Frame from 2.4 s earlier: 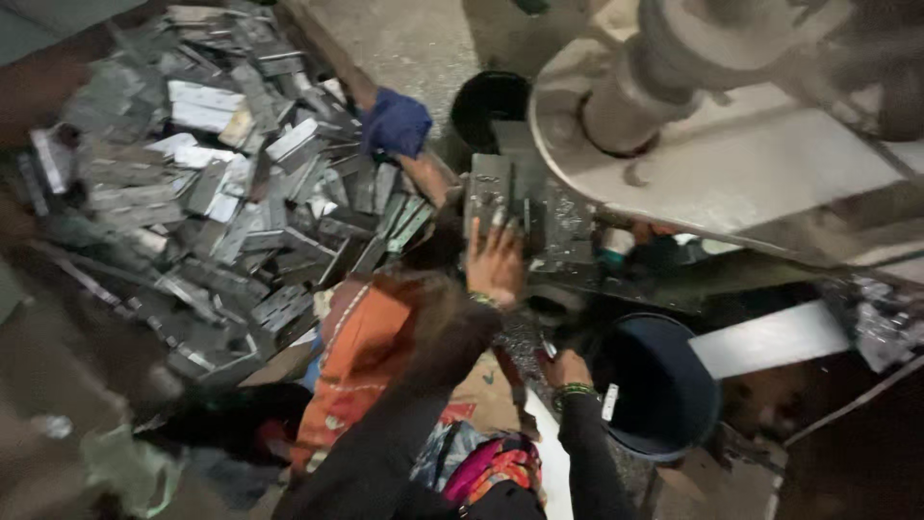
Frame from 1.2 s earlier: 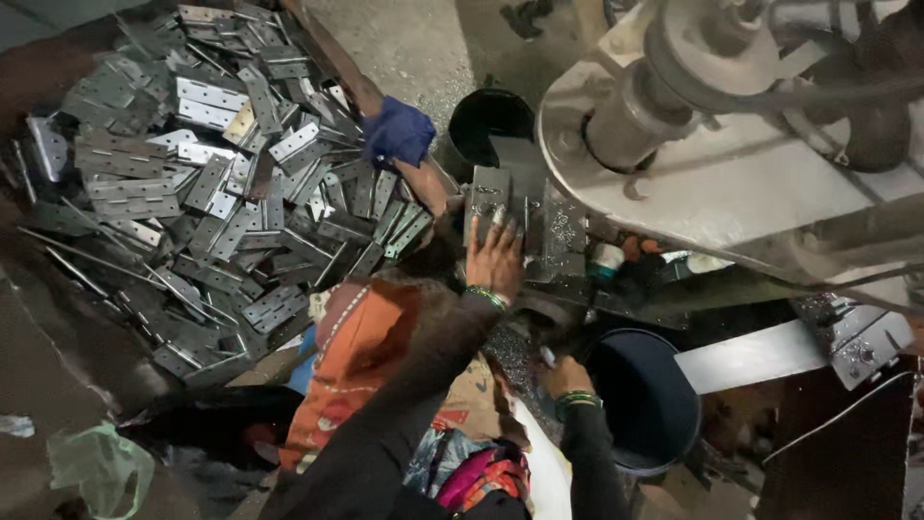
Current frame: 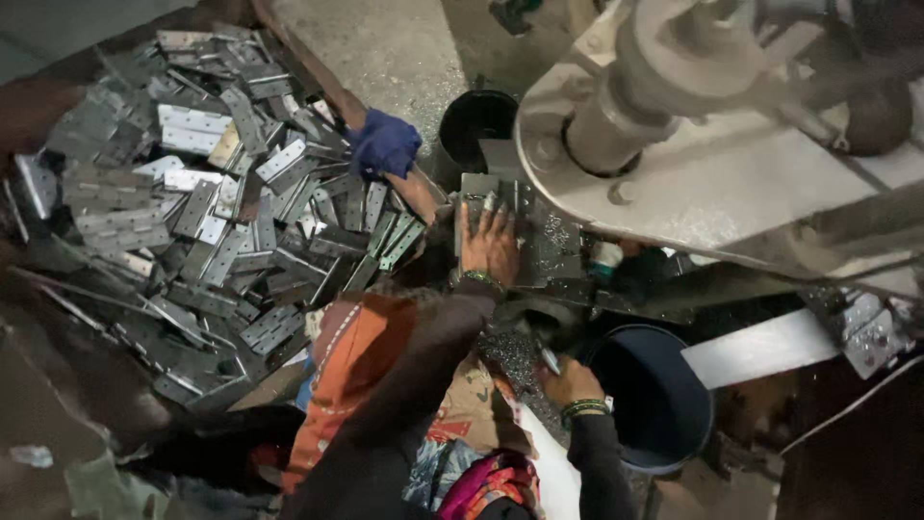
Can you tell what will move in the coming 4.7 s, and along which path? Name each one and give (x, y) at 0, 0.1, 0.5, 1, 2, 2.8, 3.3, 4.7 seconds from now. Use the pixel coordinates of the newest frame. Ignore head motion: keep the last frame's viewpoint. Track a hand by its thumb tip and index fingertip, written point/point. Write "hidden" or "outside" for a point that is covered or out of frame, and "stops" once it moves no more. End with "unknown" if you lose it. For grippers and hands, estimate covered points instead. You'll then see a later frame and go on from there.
steel hinge: (515, 207) (514, 205) (507, 205) (505, 207) (518, 251) (516, 253) (515, 242) (519, 233)
left hand: (512, 238)/(511, 211) (515, 235)/(510, 210) (508, 226)/(508, 200) (507, 231)/(511, 200) (505, 287)/(505, 253) (530, 290)/(522, 259) (509, 275)/(510, 246) (511, 272)/(511, 245)

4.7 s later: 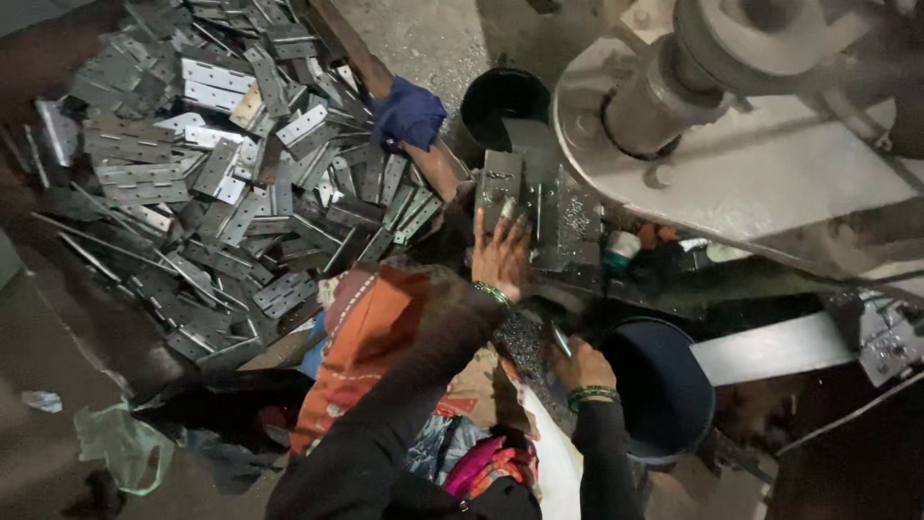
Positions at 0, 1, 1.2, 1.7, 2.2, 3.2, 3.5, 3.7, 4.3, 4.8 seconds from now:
steel hinge: (537, 215) (534, 213) (533, 206) (531, 194) (538, 181) hidden hidden hidden hidden hidden
steel hinge: hidden hidden hidden hidden hidden hidden (358, 196) (382, 189) (533, 238) (534, 227)
left hand: (525, 254)/(528, 227) (528, 244)/(526, 222) (527, 235)/(526, 213) (527, 229)/(524, 206) (527, 228)/(526, 218) (345, 194)/(333, 188) (360, 194)/(331, 197) (389, 190)/(375, 187) (525, 293)/(501, 258) (534, 252)/(529, 223)

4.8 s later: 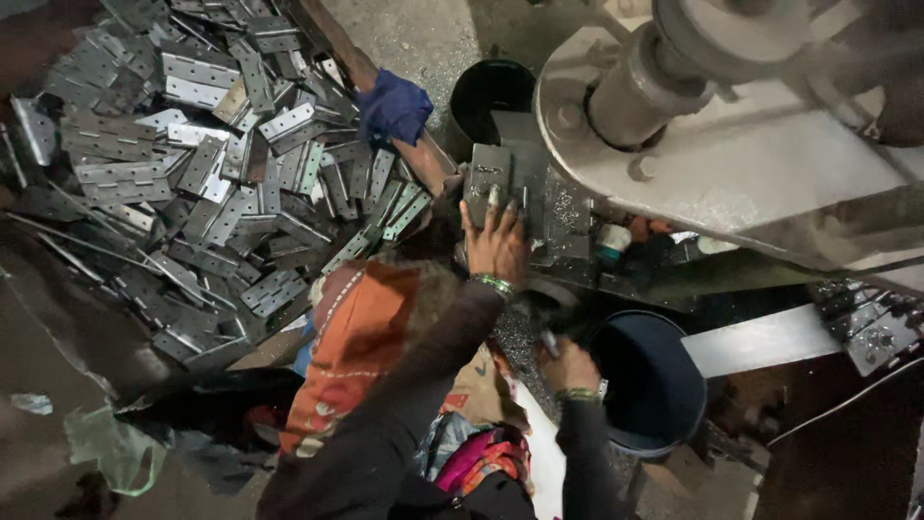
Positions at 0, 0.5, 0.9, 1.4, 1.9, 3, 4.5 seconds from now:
steel hinge: (524, 220) (525, 223) (525, 220) (529, 204) (527, 188) (520, 242) (522, 222)
left hand: (524, 246)/(519, 216) (517, 255)/(518, 227) (515, 248)/(519, 216) (520, 235)/(521, 210) (523, 224)/(521, 196) (505, 269)/(516, 250) (517, 246)/(520, 218)
right hand: (540, 347)/(556, 348) (547, 351)/(563, 348) (539, 348)/(555, 352) (532, 344)/(548, 355) (521, 349)/(540, 361) (538, 332)/(550, 326) (538, 342)/(556, 341)

